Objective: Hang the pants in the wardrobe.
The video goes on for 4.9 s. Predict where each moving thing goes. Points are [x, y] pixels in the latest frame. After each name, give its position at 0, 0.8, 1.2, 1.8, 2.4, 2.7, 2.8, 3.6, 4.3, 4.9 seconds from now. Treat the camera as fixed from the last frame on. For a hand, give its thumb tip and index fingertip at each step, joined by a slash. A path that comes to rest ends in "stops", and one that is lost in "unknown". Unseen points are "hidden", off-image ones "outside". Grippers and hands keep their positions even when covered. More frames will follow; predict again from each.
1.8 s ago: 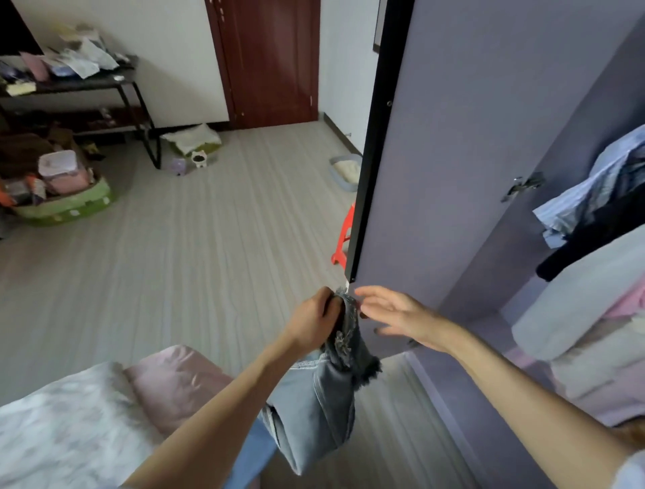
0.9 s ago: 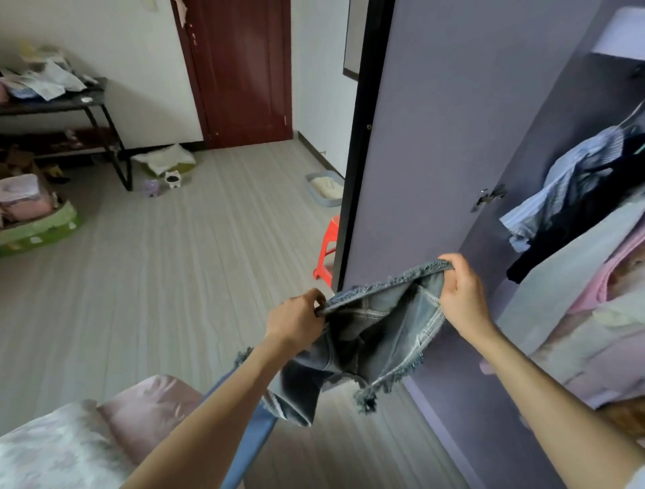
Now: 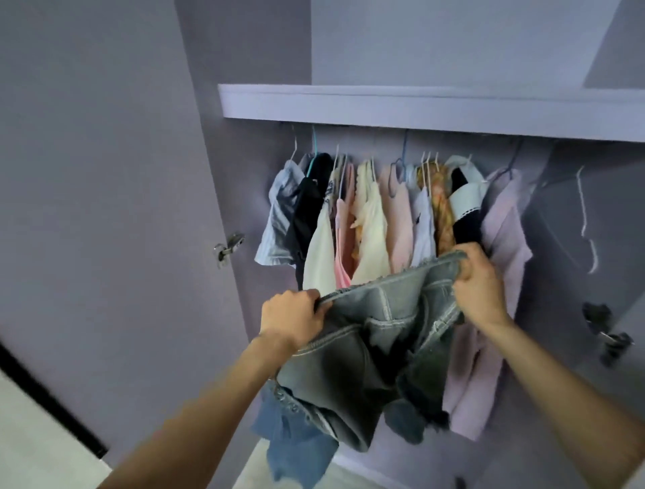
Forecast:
frayed blue denim jacket: [368, 353] [405, 320] [410, 321] [424, 330] [441, 292] [441, 289] [440, 291] [406, 360] [350, 441] [391, 423]
white wire hanger: [579, 217] [579, 217] [579, 217] [579, 217] [573, 206] [568, 204] [567, 204] [564, 262] [559, 422] [424, 389]
left hand: [327, 296]/[314, 300] [357, 270]/[358, 264] [368, 261]/[373, 263] [420, 237]/[417, 244] [447, 214]/[451, 215] [443, 217]/[447, 219] [443, 219]/[448, 220] [400, 277]/[399, 290] [370, 316]/[378, 321] [406, 299]/[423, 303]
right hand: [460, 273]/[451, 254] [521, 257]/[512, 241] [540, 280]/[529, 267] [520, 303]/[503, 302] [575, 236]/[576, 222] [572, 241]/[571, 244] [562, 239]/[580, 233] [540, 329]/[547, 333] [619, 390]/[571, 392] [421, 319]/[442, 347]

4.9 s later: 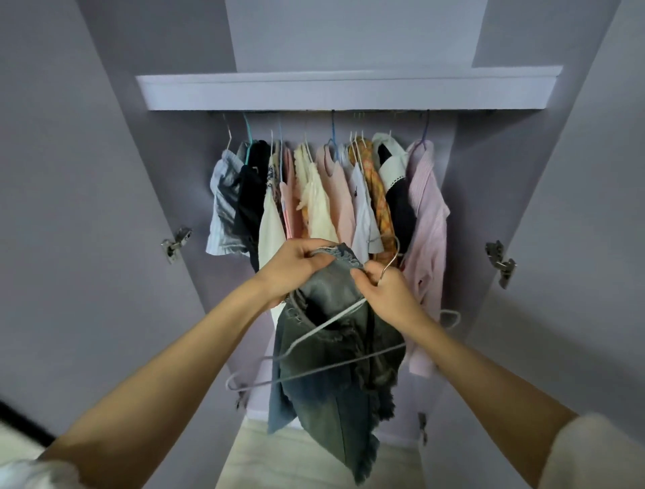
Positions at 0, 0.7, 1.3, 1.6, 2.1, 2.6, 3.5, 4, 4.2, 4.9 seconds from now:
frayed blue denim jacket: [333, 358] [337, 369] [320, 359] [312, 355] [278, 375] [256, 358] [265, 348] [306, 337] [320, 340] [310, 324]
white wire hanger: [358, 328] [383, 323] [361, 317] [354, 310] [319, 334] [274, 308] [291, 284] [312, 267] [327, 267] [312, 258]
left hand: [333, 256]/[345, 256] [242, 306]/[253, 294] [303, 328]/[295, 291] [305, 292]/[301, 287] [285, 304]/[267, 289] [231, 282]/[222, 287] [249, 270]/[241, 266] [209, 305]/[198, 319] [218, 288]/[216, 309] [268, 266]/[260, 237]
right hand: [350, 272]/[366, 290] [379, 264]/[395, 280] [371, 259]/[374, 270] [351, 257]/[353, 273] [362, 287]/[365, 287] [404, 273]/[398, 263] [343, 282]/[338, 254] [364, 242]/[369, 247] [381, 252]/[381, 254] [369, 251]/[370, 255]

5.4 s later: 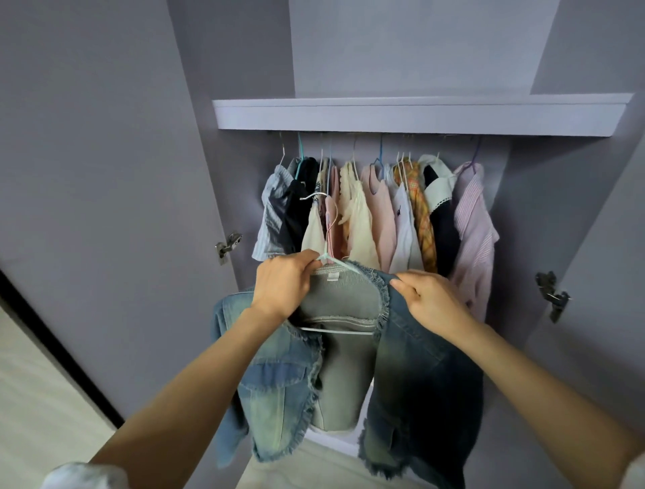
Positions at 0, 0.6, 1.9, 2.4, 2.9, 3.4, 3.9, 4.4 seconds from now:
frayed blue denim jacket: [348, 363] [355, 354] [297, 322] [295, 340] [316, 345] [344, 364] [358, 376] [351, 363]
white wire hanger: [328, 287] [335, 282] [271, 255] [247, 259] [294, 266] [328, 281] [338, 291] [341, 298]
left hand: [318, 258]/[315, 261] [311, 263]/[311, 266] [253, 227]/[257, 223] [226, 232]/[232, 234] [282, 237]/[285, 232] [306, 260]/[309, 255] [302, 276]/[311, 266] [282, 291]/[297, 280]
right hand: [391, 278]/[407, 298] [427, 281]/[446, 307] [394, 286]/[398, 296] [407, 258]/[416, 276] [377, 276]/[377, 255] [355, 257]/[360, 262] [368, 270]/[364, 270] [384, 296]/[376, 287]

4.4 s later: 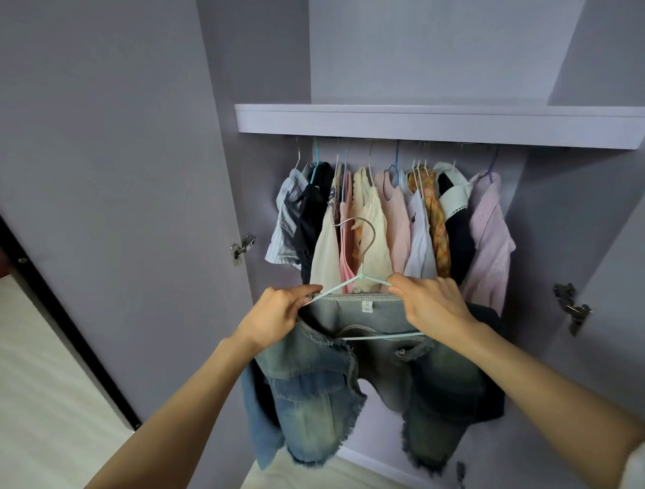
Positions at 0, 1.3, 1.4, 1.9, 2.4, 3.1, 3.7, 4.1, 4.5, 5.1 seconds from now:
frayed blue denim jacket: [371, 368] [378, 365] [373, 365] [389, 383] [541, 485] [524, 331] [507, 319] [509, 292] [499, 265] [498, 283]
white wire hanger: [361, 302] [377, 297] [374, 295] [386, 302] [530, 362] [547, 232] [524, 247] [524, 201] [515, 188] [514, 193]
pink striped shirt: [489, 257] [489, 257] [489, 257] [489, 257] [489, 257] [473, 269] [457, 267] [445, 276] [450, 266] [455, 266]
left hand: [303, 293]/[318, 283] [330, 285]/[330, 275] [348, 285]/[349, 289] [359, 283]/[366, 291] [449, 318]/[452, 306] [489, 251]/[503, 235] [460, 239]/[460, 234] [453, 247]/[463, 245] [453, 263]/[464, 258] [445, 278]/[456, 267]
right hand: [404, 302]/[397, 293] [408, 280]/[397, 279] [400, 279]/[391, 280] [479, 343]/[481, 343] [622, 412]/[625, 422] [573, 279]/[578, 286] [551, 274]/[550, 280] [543, 234]/[548, 238] [528, 220]/[535, 222] [511, 287]/[517, 274]

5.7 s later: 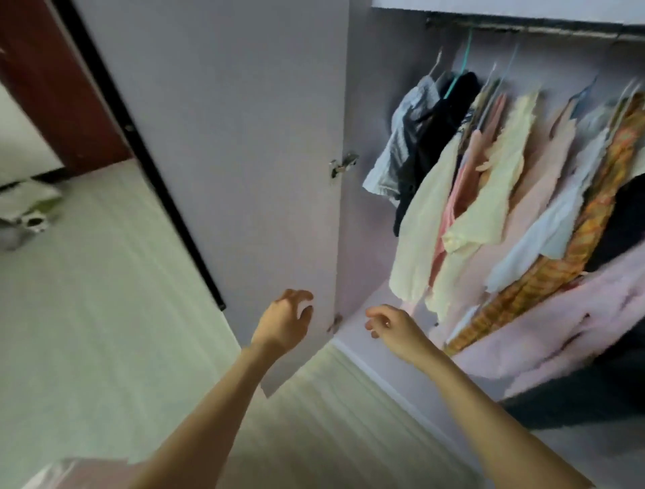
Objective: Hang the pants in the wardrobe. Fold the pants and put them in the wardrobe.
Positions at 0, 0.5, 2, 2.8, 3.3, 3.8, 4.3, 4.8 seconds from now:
left hand: [311, 303]/[310, 293] outside outside unknown
right hand: [374, 319]/[362, 316] [109, 452]/[106, 462] outside unknown

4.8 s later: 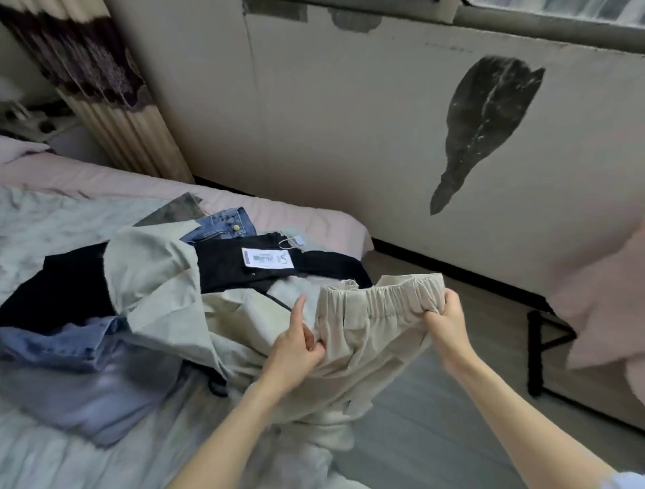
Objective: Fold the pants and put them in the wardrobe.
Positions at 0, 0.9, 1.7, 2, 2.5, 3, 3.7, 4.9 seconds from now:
beige cargo pants: [297, 348] outside hidden outside hidden hidden hidden outside
left hand: [322, 343]/[316, 294] outside unknown

